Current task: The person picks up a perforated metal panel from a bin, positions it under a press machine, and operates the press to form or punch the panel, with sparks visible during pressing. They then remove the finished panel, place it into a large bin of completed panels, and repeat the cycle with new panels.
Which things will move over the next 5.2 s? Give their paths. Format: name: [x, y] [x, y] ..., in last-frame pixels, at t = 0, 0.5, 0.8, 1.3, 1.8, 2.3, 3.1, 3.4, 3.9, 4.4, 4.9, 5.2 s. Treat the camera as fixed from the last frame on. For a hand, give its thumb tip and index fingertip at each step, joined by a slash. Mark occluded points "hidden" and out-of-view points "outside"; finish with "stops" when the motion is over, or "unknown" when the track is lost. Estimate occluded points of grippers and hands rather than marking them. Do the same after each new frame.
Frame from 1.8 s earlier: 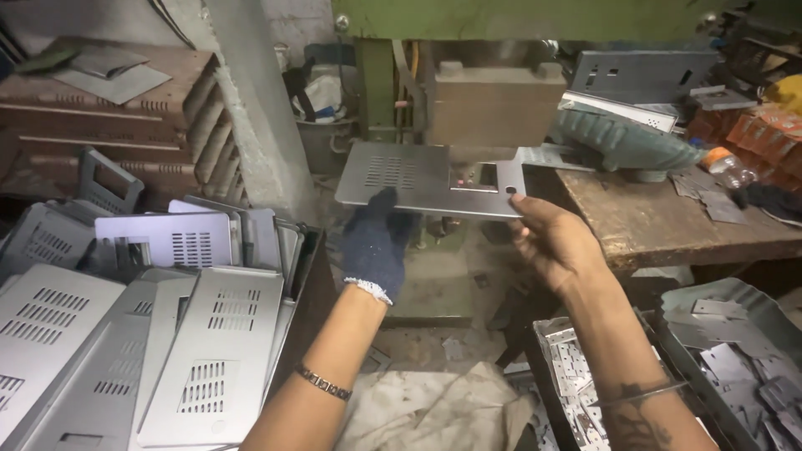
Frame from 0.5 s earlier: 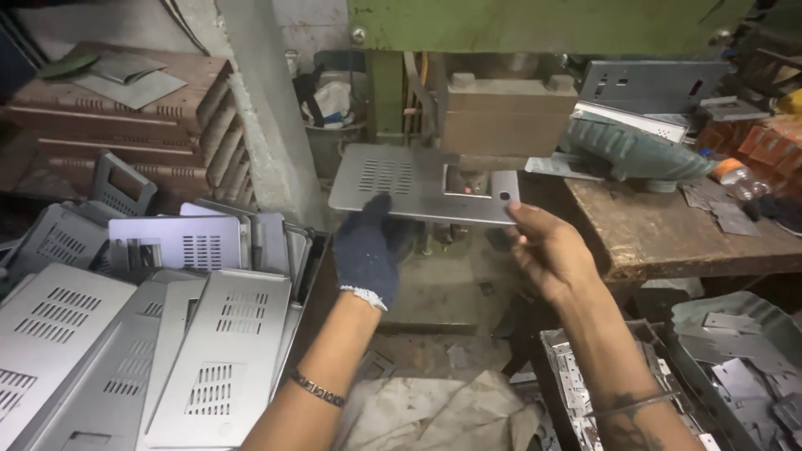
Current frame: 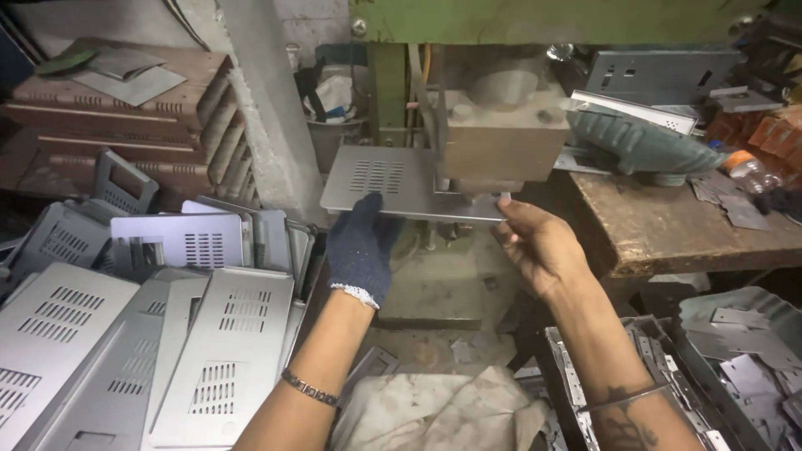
perforated metal panel: [416, 185] [416, 180] [411, 229] [400, 230] [461, 342] [540, 297] [549, 284] [513, 302] [500, 309] [527, 289] [528, 287] [517, 285]
small square metal plate: hidden hidden hidden hidden hidden hidden hidden hidden [736, 339] [596, 291] [486, 315] [478, 309]
left hand: [370, 201]/[372, 191] [388, 196]/[384, 188] [375, 246]/[376, 224] [352, 245]/[353, 218] [414, 276]/[422, 273] [482, 337]/[498, 316] [492, 337]/[505, 333] [476, 346]/[468, 319] [452, 358]/[440, 315] [474, 337]/[481, 321] [466, 335]/[479, 319] [458, 331]/[470, 322]
right hand: [508, 200]/[504, 203] [509, 202]/[505, 203] [555, 232]/[528, 240] [568, 276]/[518, 283] [514, 335]/[497, 321] [580, 317]/[570, 294] [646, 336]/[648, 311] [716, 363]/[755, 353] [720, 349]/[722, 341] [618, 293]/[607, 270] [511, 309]/[533, 273] [552, 337]/[549, 339]

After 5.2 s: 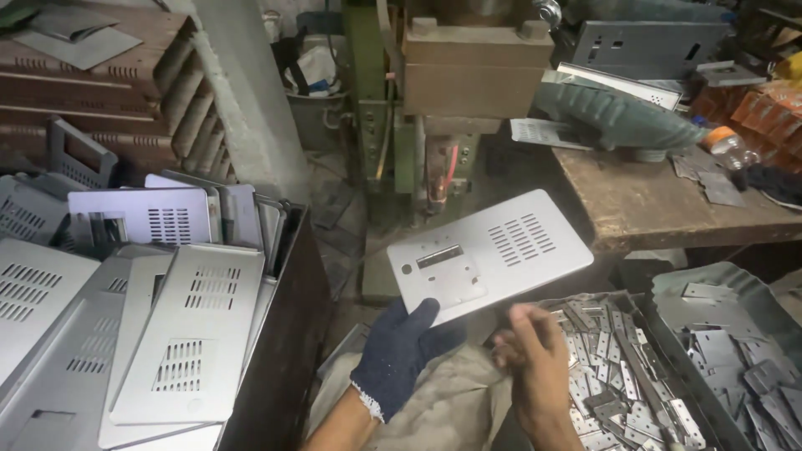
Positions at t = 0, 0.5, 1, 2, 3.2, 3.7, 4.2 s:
perforated metal panel: [489, 257] [495, 267] [492, 270] [494, 274] [491, 274] [498, 196] [491, 181]
small square metal plate: [450, 282] [450, 282] [446, 283] [448, 285] [445, 283] [443, 202] [441, 186]
left hand: [428, 303]/[441, 295] [427, 304]/[439, 295] [419, 305]/[435, 295] [424, 308]/[434, 302] [424, 304]/[432, 293] [424, 223]/[434, 222] [421, 200]/[429, 196]
right hand: [523, 309]/[521, 310] [487, 299]/[488, 286] [479, 299]/[493, 276] [481, 302]/[488, 283] [478, 298]/[487, 276] [486, 219]/[491, 208] [481, 195]/[486, 189]

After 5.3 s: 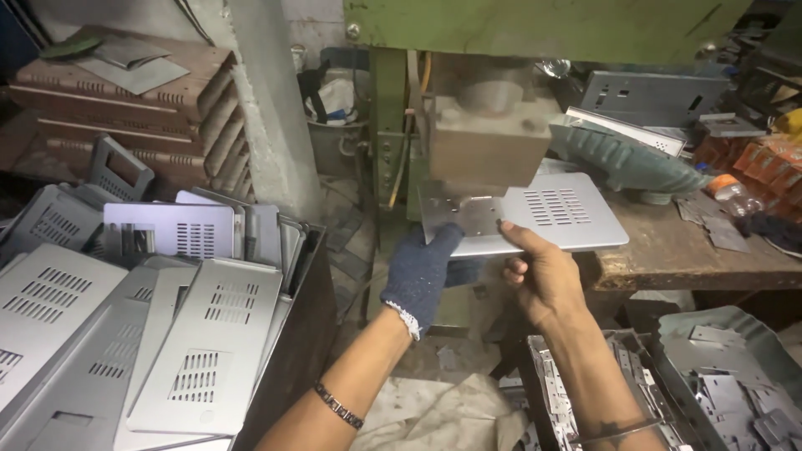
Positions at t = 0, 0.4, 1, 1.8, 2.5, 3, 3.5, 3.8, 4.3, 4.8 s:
perforated metal panel: [521, 217] [521, 217] [494, 215] [511, 237] [652, 368] hidden hidden hidden hidden hidden
perforated metal panel: [209, 343] [209, 343] [209, 343] [209, 343] [209, 343] [222, 337] [268, 297] [357, 316] [397, 318] [389, 311]
small square metal plate: [474, 217] [473, 218] [447, 217] [463, 243] [593, 345] hidden hidden hidden hidden hidden
left hand: [455, 229]/[458, 229] [454, 230]/[457, 229] [427, 229]/[437, 233] [442, 265]/[442, 259] [338, 305]/[332, 280] [202, 315]/[181, 293] [215, 285]/[223, 277] [311, 306]/[322, 294] [394, 362]/[389, 332] [375, 340]/[388, 324]
right hand: [510, 228]/[514, 224] [510, 232]/[513, 226] [483, 227]/[489, 226] [503, 263]/[502, 253] [653, 400]/[659, 369] unknown

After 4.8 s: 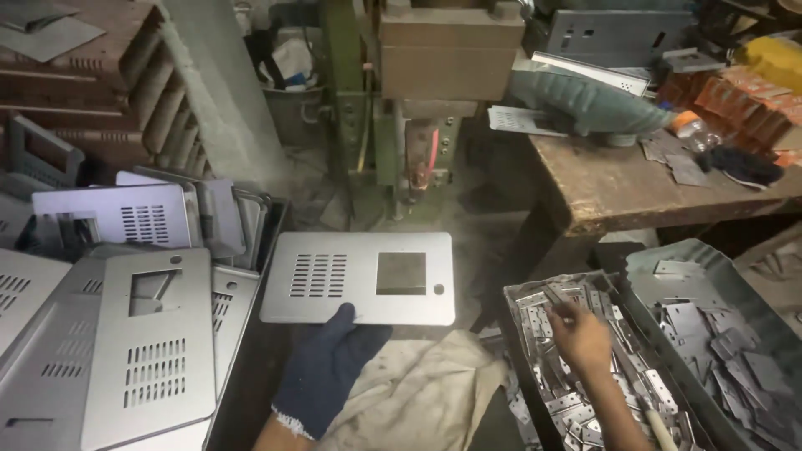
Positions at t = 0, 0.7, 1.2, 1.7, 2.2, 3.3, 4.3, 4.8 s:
perforated metal panel: [360, 278] [380, 279] [375, 275] [386, 257] [389, 264] [385, 259] [376, 251] [377, 250]
small metal hinge: hidden hidden hidden [493, 246] [432, 282] [425, 278] [422, 273] [424, 270]
left hand: [346, 309]/[359, 291] [369, 306]/[370, 285] [375, 318]/[382, 303] [391, 304]/[398, 298] [386, 305]/[396, 298] [363, 290]/[374, 265] stops
right hand: [545, 309]/[554, 309] [532, 323]/[545, 326] [542, 317]/[550, 325] [516, 250]/[515, 242] [445, 279]/[436, 265] [472, 299]/[462, 293] [470, 291]/[461, 287] [473, 287]/[464, 286]

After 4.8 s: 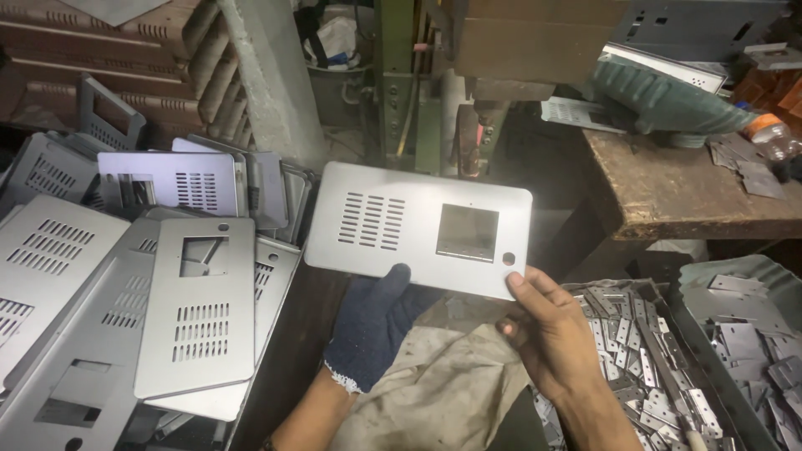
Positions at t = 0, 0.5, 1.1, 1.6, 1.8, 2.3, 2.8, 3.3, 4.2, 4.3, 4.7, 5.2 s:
perforated metal panel: [420, 231] [417, 219] [429, 175] [435, 131] [434, 131] [437, 133] [450, 133] [449, 132] [420, 130] [421, 128] [412, 137] [420, 273]
small metal hinge: [465, 256] [466, 245] [479, 197] [481, 142] [481, 141] [484, 143] [495, 143] [496, 144] [472, 149] [469, 150] [458, 153] [399, 308]
left hand: [401, 269]/[413, 243] [399, 256]/[413, 232] [412, 200]/[422, 189] [422, 139]/[424, 133] [425, 141]/[423, 135] [400, 146]/[404, 136] [403, 149]/[402, 139] [405, 148]/[405, 139] [372, 145]/[373, 136] [372, 143]/[375, 132] [387, 162]/[385, 149] [395, 218]/[410, 223]
right hand: [515, 278]/[505, 275] [520, 267]/[509, 264] [534, 221]/[524, 214] [534, 152]/[524, 155] [533, 153]/[523, 158] [535, 155]/[525, 157] [548, 156]/[540, 158] [550, 155]/[540, 158] [519, 152]/[511, 154] [520, 154]/[510, 156] [549, 196]/[521, 205] [490, 257]/[463, 254]

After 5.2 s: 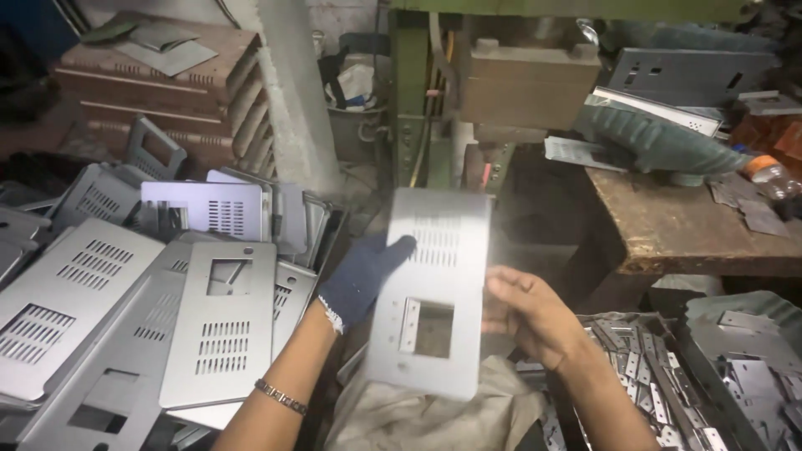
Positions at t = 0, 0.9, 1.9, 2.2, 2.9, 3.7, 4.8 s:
perforated metal panel: [430, 292] [526, 270] [470, 288] [470, 279] [512, 273] stops
small metal hinge: [410, 324] [484, 265] [436, 283] [436, 274] [468, 267] stops
small square metal plate: hidden hidden [739, 367] [766, 333] [482, 284] [479, 295] [480, 299]
left hand: [407, 240]/[421, 245] [464, 289]/[478, 278] [417, 322]/[436, 299] [422, 306]/[437, 284] [450, 300]/[468, 290] [455, 297]/[468, 277] [446, 289]/[460, 284]
right hand: [495, 278]/[470, 275] [564, 302]/[559, 284] [716, 363]/[762, 363] [773, 315]/[797, 322] [494, 322]/[478, 306] [522, 316]/[523, 302] [518, 304]/[522, 283]

